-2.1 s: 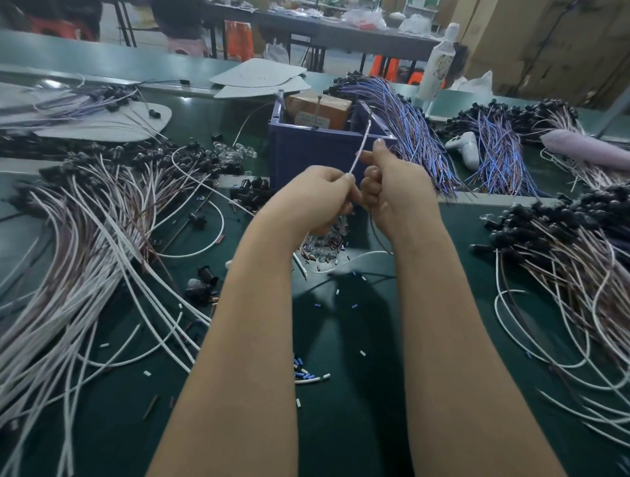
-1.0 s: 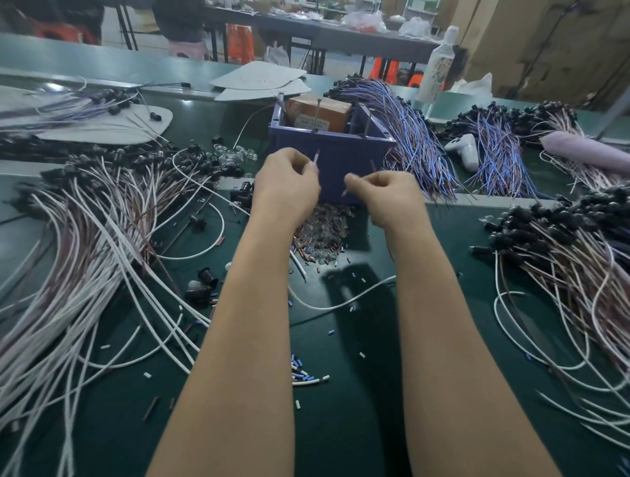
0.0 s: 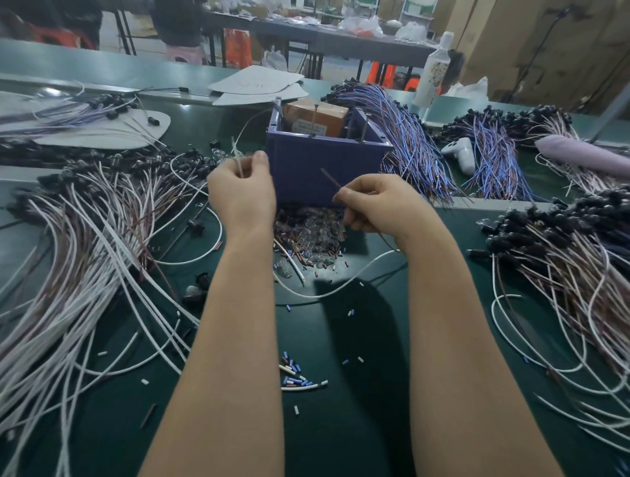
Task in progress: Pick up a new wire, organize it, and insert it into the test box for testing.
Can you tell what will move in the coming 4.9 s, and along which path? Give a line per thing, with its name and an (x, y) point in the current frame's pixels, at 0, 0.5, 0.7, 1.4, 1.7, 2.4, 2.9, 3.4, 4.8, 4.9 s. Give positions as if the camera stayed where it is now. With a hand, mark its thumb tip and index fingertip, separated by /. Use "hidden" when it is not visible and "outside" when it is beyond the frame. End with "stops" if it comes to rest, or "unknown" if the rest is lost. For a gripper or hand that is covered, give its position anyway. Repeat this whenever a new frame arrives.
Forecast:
white and brown wire with black socket: (379, 258) (341, 231) (351, 231) (338, 228) (346, 233) (355, 234) (357, 233) (357, 234) (371, 238) (434, 268)
left hand: (263, 151)/(270, 166) (270, 133)/(290, 148) (305, 166)/(317, 179) (301, 168)/(305, 173) (274, 176)/(280, 160) (293, 174)/(293, 153) (297, 169)/(303, 155) (299, 169)/(305, 157) (353, 133)/(378, 145) (407, 118)/(418, 146)
right hand: (340, 193)/(334, 202) (336, 180)/(325, 181) (392, 217)/(384, 229) (372, 206)/(361, 207) (374, 204)/(371, 189) (376, 183)/(381, 172) (377, 182)/(381, 161) (378, 181)/(376, 159) (400, 152)/(397, 156) (410, 141)/(411, 149)

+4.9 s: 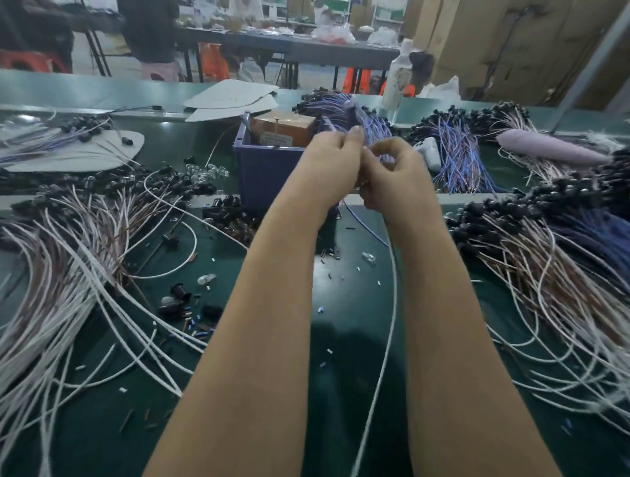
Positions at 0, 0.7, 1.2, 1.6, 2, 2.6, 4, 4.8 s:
white and brown wire with black socket: (393, 261) (584, 284) hidden hidden hidden hidden hidden hidden
white and brown wire with black socket: hidden hidden hidden hidden hidden (293, 233) (289, 240) (346, 279)
left hand: (355, 128)/(369, 151) (570, 257)/(555, 260) (421, 164)/(427, 158) (156, 182)/(163, 179) (119, 191)/(131, 199) (324, 181)/(329, 211) (280, 149)/(294, 163) (256, 162)/(277, 170)
right hand: (361, 147)/(362, 154) (599, 299)/(596, 304) (426, 198)/(425, 201) (199, 224)/(195, 224) (195, 183)/(171, 186) (330, 148)/(305, 175) (341, 150)/(310, 173) (283, 192)/(278, 198)

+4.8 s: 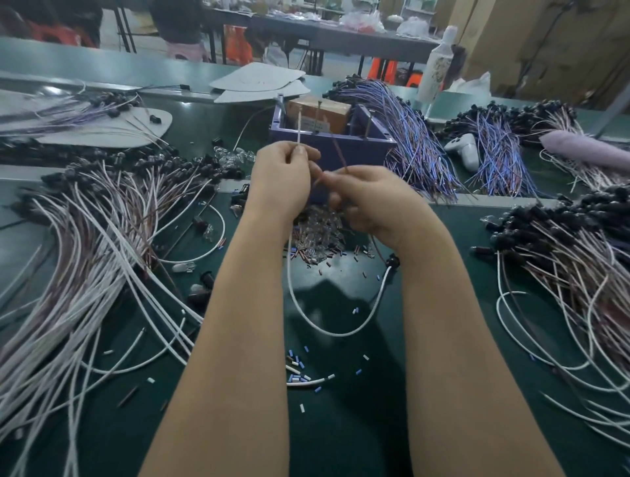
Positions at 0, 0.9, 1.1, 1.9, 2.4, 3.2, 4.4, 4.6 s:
white and brown wire with black socket: (384, 280) (378, 273) (379, 272) (390, 265) (392, 263) (416, 285) (344, 238) (347, 239)
left hand: (296, 147)/(319, 158) (342, 191)/(357, 215) (341, 193)/(355, 217) (279, 171)/(286, 157) (297, 167)/(306, 169) (305, 166)/(316, 166) (292, 160)/(299, 156) (287, 163)/(294, 155)
right hand: (323, 182)/(317, 189) (352, 171)/(351, 174) (364, 168)/(363, 172) (369, 179)/(365, 181) (377, 190)/(368, 184) (417, 208)/(413, 214) (386, 182)/(390, 171) (383, 175)/(383, 158)

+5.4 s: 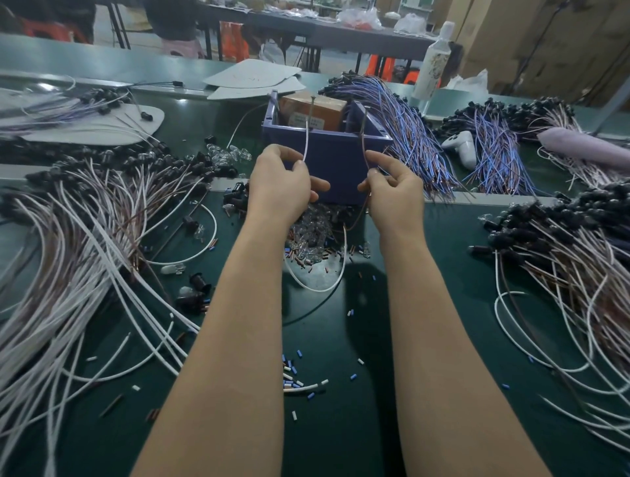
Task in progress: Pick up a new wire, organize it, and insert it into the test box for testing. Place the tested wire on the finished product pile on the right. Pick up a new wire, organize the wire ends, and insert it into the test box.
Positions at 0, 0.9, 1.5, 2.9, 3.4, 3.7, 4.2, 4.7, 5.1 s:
white and brown wire with black socket: hidden hidden hidden hidden hidden hidden (137, 126) (376, 119) (385, 166)
right hand: (373, 170)/(363, 152) (368, 171)/(358, 153) (370, 175)/(360, 157) (162, 146)/(162, 141) (167, 166)/(170, 173) (155, 191)/(162, 206) (136, 153)/(133, 156) (338, 111)/(320, 125) (383, 156)/(375, 159)

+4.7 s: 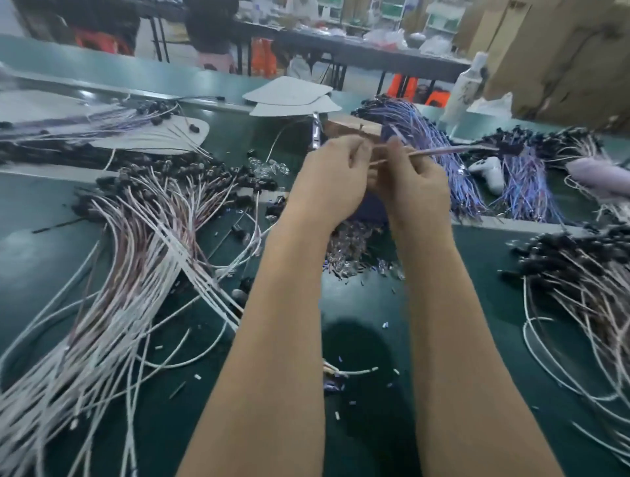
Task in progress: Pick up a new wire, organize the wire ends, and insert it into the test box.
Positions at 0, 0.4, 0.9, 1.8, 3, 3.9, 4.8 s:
white and brown wire with black socket: (423, 152) (425, 193) (429, 195) (382, 189) (403, 281) (401, 281) (395, 283)
left hand: (368, 142)/(373, 151) (373, 184)/(376, 191) (370, 179)/(370, 190) (329, 155)/(337, 185) (368, 195)/(379, 218) (370, 184)/(374, 194) (367, 191)/(371, 199)
right hand: (388, 142)/(371, 154) (423, 183)/(417, 186) (383, 184)/(375, 196) (387, 193)/(373, 202) (395, 173)/(390, 184) (374, 191)/(374, 191) (377, 183)/(375, 198)

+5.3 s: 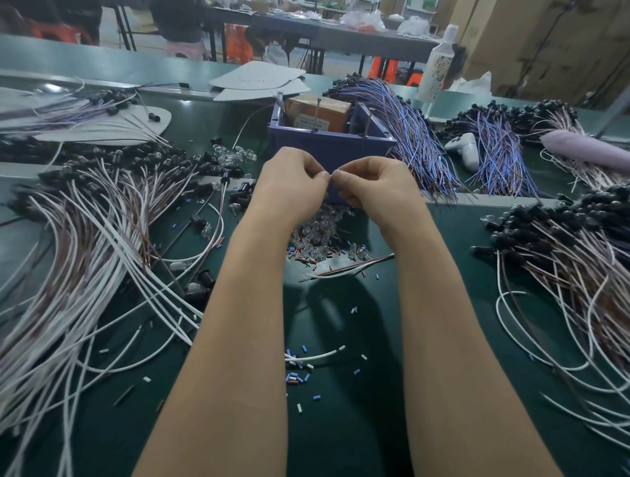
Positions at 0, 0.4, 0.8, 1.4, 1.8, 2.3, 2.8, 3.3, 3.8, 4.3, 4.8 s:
white and brown wire with black socket: (362, 265) (360, 266) (366, 264) (367, 265) (369, 263) (349, 268) (350, 278) (355, 268) (331, 252) (346, 165) (322, 188)
left hand: (326, 171)/(332, 180) (328, 173)/(334, 182) (326, 171)/(333, 184) (324, 173)/(329, 183) (328, 176)/(330, 187) (306, 169)/(311, 182) (271, 169)/(282, 161) (261, 149)/(276, 151) (263, 140)/(275, 142) (282, 145)/(293, 156) (275, 144)/(283, 147)
right hand: (331, 175)/(334, 176) (346, 169)/(336, 179) (348, 167)/(341, 163) (339, 182)/(335, 184) (352, 173)/(350, 181) (323, 266)/(325, 261) (320, 279)/(328, 270) (356, 248)/(354, 248) (329, 254)/(332, 250) (352, 157)/(335, 147) (326, 168)/(316, 166)

